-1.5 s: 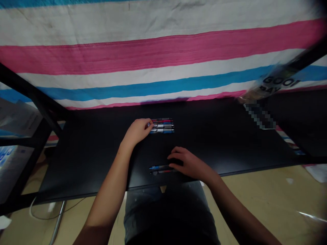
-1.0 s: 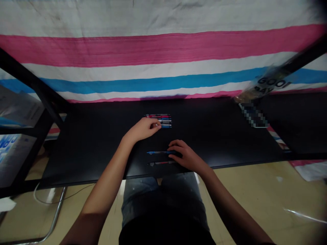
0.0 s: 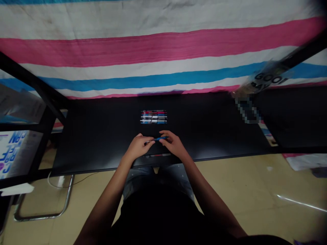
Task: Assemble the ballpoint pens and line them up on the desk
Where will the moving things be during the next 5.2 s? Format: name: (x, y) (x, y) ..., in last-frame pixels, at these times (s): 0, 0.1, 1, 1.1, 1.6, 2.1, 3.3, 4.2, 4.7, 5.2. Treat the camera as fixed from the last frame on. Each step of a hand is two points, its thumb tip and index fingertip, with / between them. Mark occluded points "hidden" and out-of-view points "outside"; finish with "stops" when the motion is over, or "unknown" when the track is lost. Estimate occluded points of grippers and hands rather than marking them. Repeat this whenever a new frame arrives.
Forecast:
left hand: (155, 141)/(157, 141) (155, 142)/(157, 140) (153, 139)/(154, 136) (153, 139)/(155, 136) (150, 139)/(155, 137) (150, 138)/(154, 136) (151, 140)/(153, 138) stops
right hand: (159, 140)/(158, 135) (161, 138)/(159, 137) (163, 135)/(162, 134) (163, 136)/(163, 134) (174, 130)/(175, 129) (163, 132)/(163, 131) (174, 134)/(171, 131) (171, 136)/(171, 134) stops

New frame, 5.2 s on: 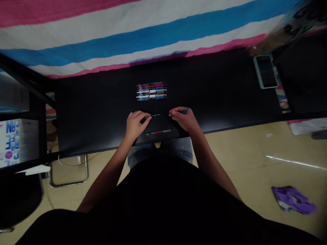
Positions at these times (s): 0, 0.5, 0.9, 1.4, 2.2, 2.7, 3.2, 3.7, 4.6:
right hand: (171, 112)/(170, 112) (171, 112)/(171, 111) (171, 111)/(172, 111) (167, 111)/(165, 110) (162, 115)/(159, 112) (160, 116)/(157, 114) (158, 117)/(156, 112) (166, 108)/(161, 110) (158, 114)/(154, 113)

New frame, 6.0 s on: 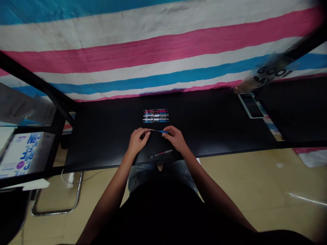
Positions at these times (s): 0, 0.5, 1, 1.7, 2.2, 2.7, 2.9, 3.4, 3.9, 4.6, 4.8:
left hand: (149, 133)/(150, 132) (149, 133)/(150, 134) (147, 131)/(149, 126) (143, 127)/(144, 126) (142, 127)/(144, 126) (142, 127)/(142, 127) (143, 128)/(142, 128) (146, 131)/(149, 127) (147, 131)/(150, 127) (152, 136)/(156, 132) (154, 137)/(157, 133)

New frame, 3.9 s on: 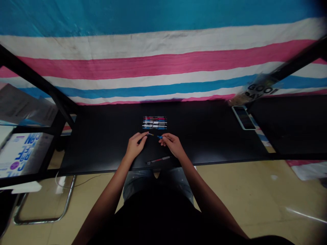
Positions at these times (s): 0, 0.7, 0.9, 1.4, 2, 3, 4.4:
blue ballpoint pen: (158, 137) (156, 140) (156, 140) (155, 139) (155, 140) (155, 142) (151, 136)
left hand: (146, 137)/(149, 133) (151, 142)/(154, 138) (152, 143)/(155, 139) (151, 141)/(154, 138) (151, 142)/(154, 139) (152, 142)/(151, 141) (137, 129)/(143, 133)
right hand: (162, 138)/(161, 138) (162, 141)/(159, 138) (160, 142)/(159, 140) (161, 141)/(161, 136) (162, 139)/(163, 144) (165, 137)/(166, 145) (161, 139)/(160, 139)

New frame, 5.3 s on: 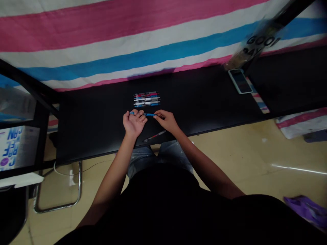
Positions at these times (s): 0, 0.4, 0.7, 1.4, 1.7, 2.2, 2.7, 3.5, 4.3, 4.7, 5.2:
blue ballpoint pen: (145, 115) (146, 116) (145, 117) (146, 115) (146, 115) (146, 116) (146, 117) (146, 114) (149, 113) (147, 109) (147, 108)
left hand: (128, 111)/(135, 116) (130, 110)/(137, 115) (128, 110)/(136, 117) (129, 110)/(136, 116) (128, 110)/(136, 116) (129, 110)/(136, 116) (130, 111)/(136, 118) (129, 110)/(141, 114) (143, 114)/(142, 114) (140, 111)/(140, 110) (138, 111)/(137, 111)
right hand: (155, 118)/(154, 117) (155, 118)/(156, 117) (154, 119)/(155, 117) (156, 118)/(154, 117) (156, 118)/(154, 117) (156, 118)/(155, 117) (156, 119)/(155, 117) (157, 117)/(157, 115) (159, 111)/(159, 113) (157, 110)/(155, 110) (159, 120)/(156, 116)

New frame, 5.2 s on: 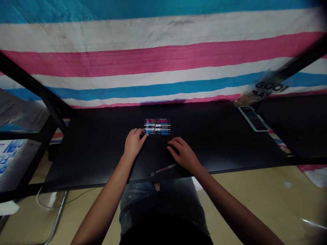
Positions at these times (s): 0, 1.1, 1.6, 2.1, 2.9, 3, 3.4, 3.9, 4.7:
red-ink pen with grey grip: (163, 169) (158, 142) (158, 140) (158, 142) (158, 142) (158, 142) (160, 144) (159, 142) (160, 140)
left hand: (147, 135)/(146, 134) (152, 142)/(155, 143) (151, 139)/(152, 142) (150, 141)/(152, 142) (150, 142)/(155, 137) (151, 142)/(158, 137) (160, 145)/(161, 143) (156, 143)/(159, 142) (153, 143)/(155, 142)
right hand: (169, 148)/(166, 143) (167, 141)/(164, 142) (165, 143)/(165, 139) (164, 145)/(165, 138) (167, 143)/(168, 141) (167, 143)/(168, 142) (167, 142)/(167, 139) (169, 141)/(169, 138) (170, 138)/(169, 136)

